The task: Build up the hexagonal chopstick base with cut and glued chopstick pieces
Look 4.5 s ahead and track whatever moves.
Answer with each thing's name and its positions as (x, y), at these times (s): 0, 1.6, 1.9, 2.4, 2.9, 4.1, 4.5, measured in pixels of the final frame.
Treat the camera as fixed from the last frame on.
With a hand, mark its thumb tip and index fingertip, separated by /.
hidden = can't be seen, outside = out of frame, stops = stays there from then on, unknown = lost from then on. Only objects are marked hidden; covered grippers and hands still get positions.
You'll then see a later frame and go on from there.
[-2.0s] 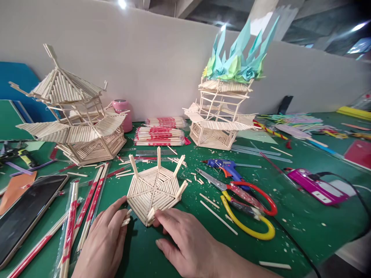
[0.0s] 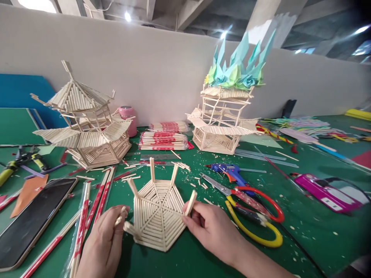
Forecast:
hexagonal chopstick base with upright posts: (161, 208) (156, 192) stops
cut wooden chopstick piece: hidden hidden (153, 257) (148, 260) (147, 274) hidden hidden
cut wooden chopstick piece: hidden hidden (152, 262) (149, 258) (148, 269) (153, 254) (158, 255)
cut wooden chopstick piece: hidden hidden (149, 257) (145, 261) (144, 272) hidden hidden
right hand: (185, 217)/(185, 221) (179, 243)/(175, 249) (164, 231)/(162, 242) (155, 230)/(155, 238) (152, 232)/(154, 241) (153, 223)/(161, 231) (158, 225)/(167, 233)

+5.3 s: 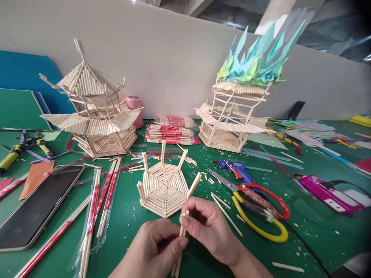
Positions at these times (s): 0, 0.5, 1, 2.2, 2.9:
cut wooden chopstick piece: (177, 255) (170, 241) (164, 229) (169, 236) (165, 235)
cut wooden chopstick piece: (181, 247) (173, 238) (165, 229) (189, 233) (191, 231)
right hand: (178, 222)/(186, 224) (162, 192)/(147, 184) (171, 189)/(157, 185) (182, 214)/(191, 226) (241, 192)/(246, 203)

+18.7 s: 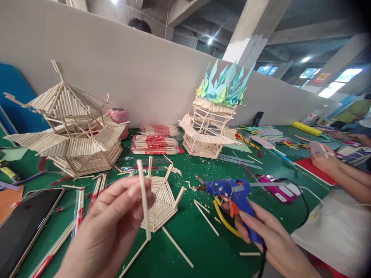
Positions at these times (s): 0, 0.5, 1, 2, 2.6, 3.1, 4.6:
cut wooden chopstick piece: (144, 200) (113, 175) (131, 184) (171, 213) stops
cut wooden chopstick piece: (177, 247) (177, 247) (173, 243) hidden (177, 211) (176, 209) (177, 204)
blue hot glue gun: (233, 195) (219, 187) stops
left hand: (144, 187)/(142, 183) (113, 165)/(111, 161) (129, 174)/(132, 171) (175, 201)/(175, 201) (175, 203)/(175, 204) (173, 204)/(175, 205) (175, 202)/(176, 205)
right hand: (239, 208)/(231, 208) (227, 192)/(229, 188) (187, 244)/(179, 248) (180, 210)/(180, 217) (175, 211)/(182, 218) (170, 213)/(180, 216) (171, 208)/(179, 214)

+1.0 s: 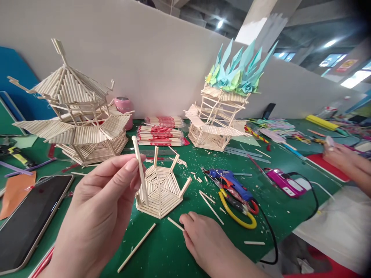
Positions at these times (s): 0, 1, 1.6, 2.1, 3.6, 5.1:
cut wooden chopstick piece: (140, 171) (179, 201) stops
left hand: (138, 160)/(141, 158) (184, 189)/(184, 190) stops
right hand: (193, 231)/(185, 233) (188, 198)/(189, 205) (183, 199)/(191, 206) (179, 201)/(188, 204) (180, 196)/(187, 203) (180, 198)/(188, 204)

